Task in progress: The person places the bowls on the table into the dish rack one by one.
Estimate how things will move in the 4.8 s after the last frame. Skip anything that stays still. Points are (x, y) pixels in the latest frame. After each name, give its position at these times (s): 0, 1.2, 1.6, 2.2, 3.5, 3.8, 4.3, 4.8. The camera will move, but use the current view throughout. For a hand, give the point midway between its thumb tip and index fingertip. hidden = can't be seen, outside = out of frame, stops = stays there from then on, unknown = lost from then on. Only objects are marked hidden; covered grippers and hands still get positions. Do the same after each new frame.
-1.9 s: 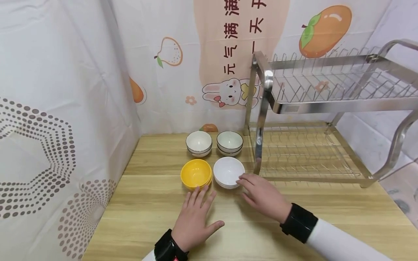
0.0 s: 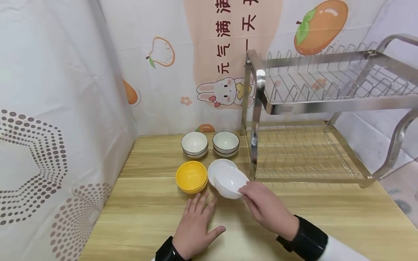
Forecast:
white bowl: (231, 183) hidden (328, 131) stops

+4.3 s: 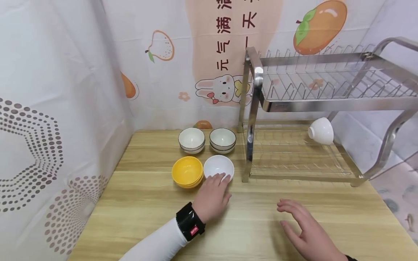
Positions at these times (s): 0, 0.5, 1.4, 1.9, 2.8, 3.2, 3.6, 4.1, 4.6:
white bowl: (219, 167) (219, 168) (221, 167) (246, 196) (265, 217) (276, 202) (308, 151) (303, 132) (299, 130)
left hand: (234, 186) (228, 186) (228, 184) (243, 219) (261, 241) (277, 227) (297, 232) (313, 239) (305, 237)
right hand: (284, 219) (294, 228) (291, 228) (287, 229) (284, 245) (292, 219) (321, 163) (313, 135) (310, 134)

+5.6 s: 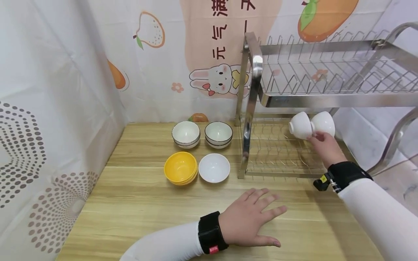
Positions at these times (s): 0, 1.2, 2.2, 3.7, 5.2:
white bowl: (214, 168) (214, 168) (216, 167) (262, 225) (299, 156)
left hand: (288, 228) (236, 195) (225, 185) (260, 252) (286, 245)
right hand: (319, 133) (287, 208) (299, 216) (279, 259) (314, 168)

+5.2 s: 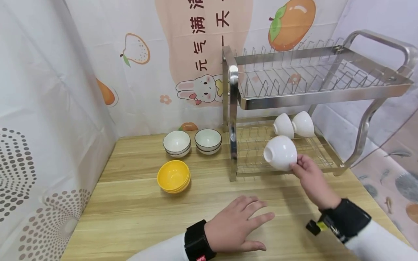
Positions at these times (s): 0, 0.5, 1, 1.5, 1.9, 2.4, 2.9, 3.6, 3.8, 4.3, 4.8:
white bowl: (281, 153) (270, 130) (265, 127) stops
left hand: (275, 235) (286, 240) (284, 240) (279, 238) (276, 236) (247, 208) (230, 206) (223, 166) (224, 154) (220, 149) (219, 150)
right hand: (294, 163) (281, 134) (276, 130) (275, 132) (273, 132) (277, 146) (275, 201) (285, 219) (292, 226) (297, 235) (295, 236)

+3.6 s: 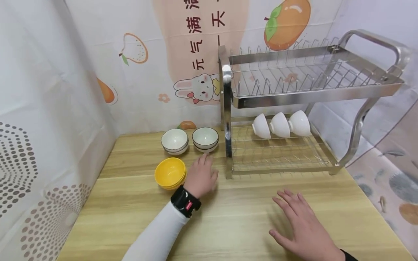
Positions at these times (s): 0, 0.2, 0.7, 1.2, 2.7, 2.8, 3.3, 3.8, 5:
pale green dark-rimmed bowl: (205, 137) (205, 137) (205, 137) (206, 137) (211, 173) (217, 180) (244, 201) (247, 200) (252, 136)
left hand: (219, 164) (220, 152) (217, 147) (215, 148) (216, 192) (221, 199) (246, 225) (249, 224) (260, 207)
right hand: (275, 215) (282, 222) (287, 231) (286, 232) (272, 232) (269, 228) (260, 222) (263, 222) (262, 139)

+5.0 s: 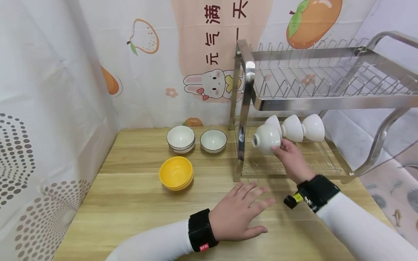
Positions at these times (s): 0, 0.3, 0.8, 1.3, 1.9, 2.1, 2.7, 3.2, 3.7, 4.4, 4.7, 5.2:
pale green dark-rimmed bowl: (266, 139) (257, 128) stops
pale green dark-rimmed bowl: (214, 141) (214, 141) (214, 141) (214, 141) (214, 141) (214, 141) (214, 141) (214, 141) (214, 139) (213, 140) (213, 148) (211, 176)
left hand: (275, 217) (275, 217) (271, 217) (267, 215) (249, 201) (241, 197) (229, 185) (229, 158) (224, 149) (225, 153) (224, 160) (219, 195)
right hand: (277, 143) (266, 130) (264, 127) (263, 129) (275, 141) (276, 168) (277, 202) (289, 218) (294, 222) (291, 224) (289, 223) (280, 227)

